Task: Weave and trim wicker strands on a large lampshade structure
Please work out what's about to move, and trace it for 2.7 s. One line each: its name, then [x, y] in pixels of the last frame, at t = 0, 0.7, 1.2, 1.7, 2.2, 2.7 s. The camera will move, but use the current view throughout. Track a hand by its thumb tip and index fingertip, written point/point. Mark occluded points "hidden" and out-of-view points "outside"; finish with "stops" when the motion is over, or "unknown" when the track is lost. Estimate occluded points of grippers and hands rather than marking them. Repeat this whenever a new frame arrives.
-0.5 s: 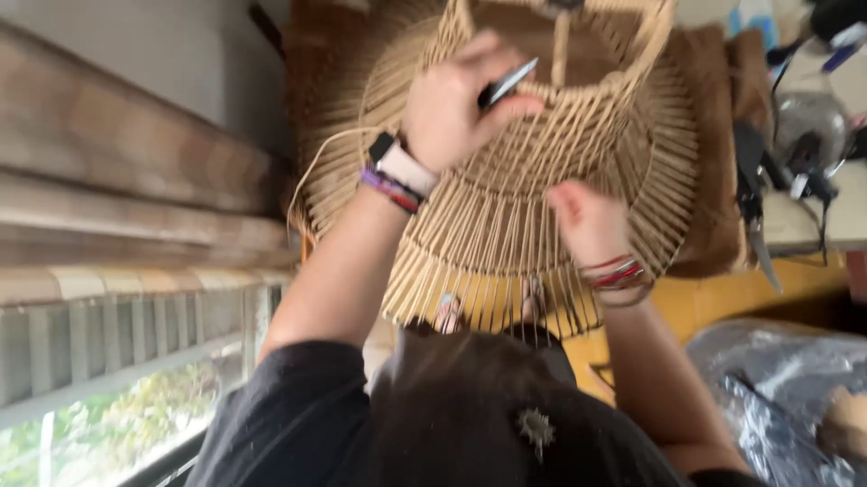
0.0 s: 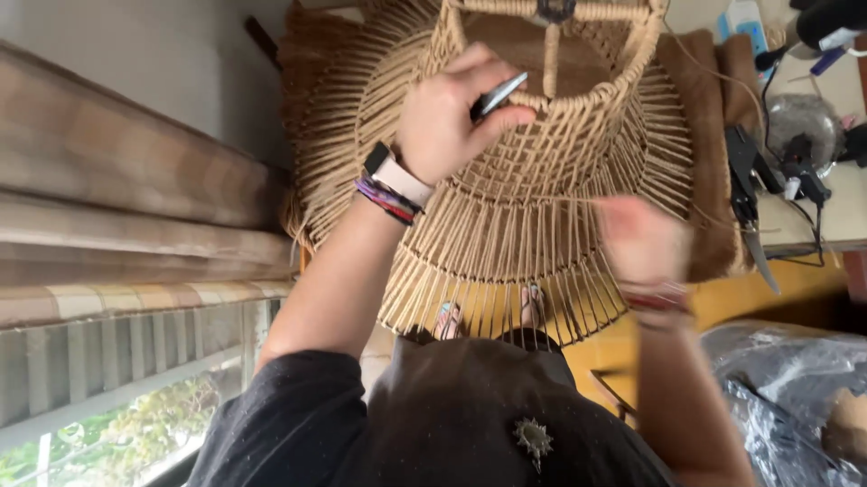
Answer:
long thin wicker strand: [569, 199] [526, 199] [538, 195] [602, 199] [603, 195] [551, 203]
right hand: [597, 199]/[597, 204] [549, 203]/[552, 200] [575, 201]/[577, 199] [624, 208]/[629, 203] [629, 203]/[627, 211] [577, 202]/[585, 207]

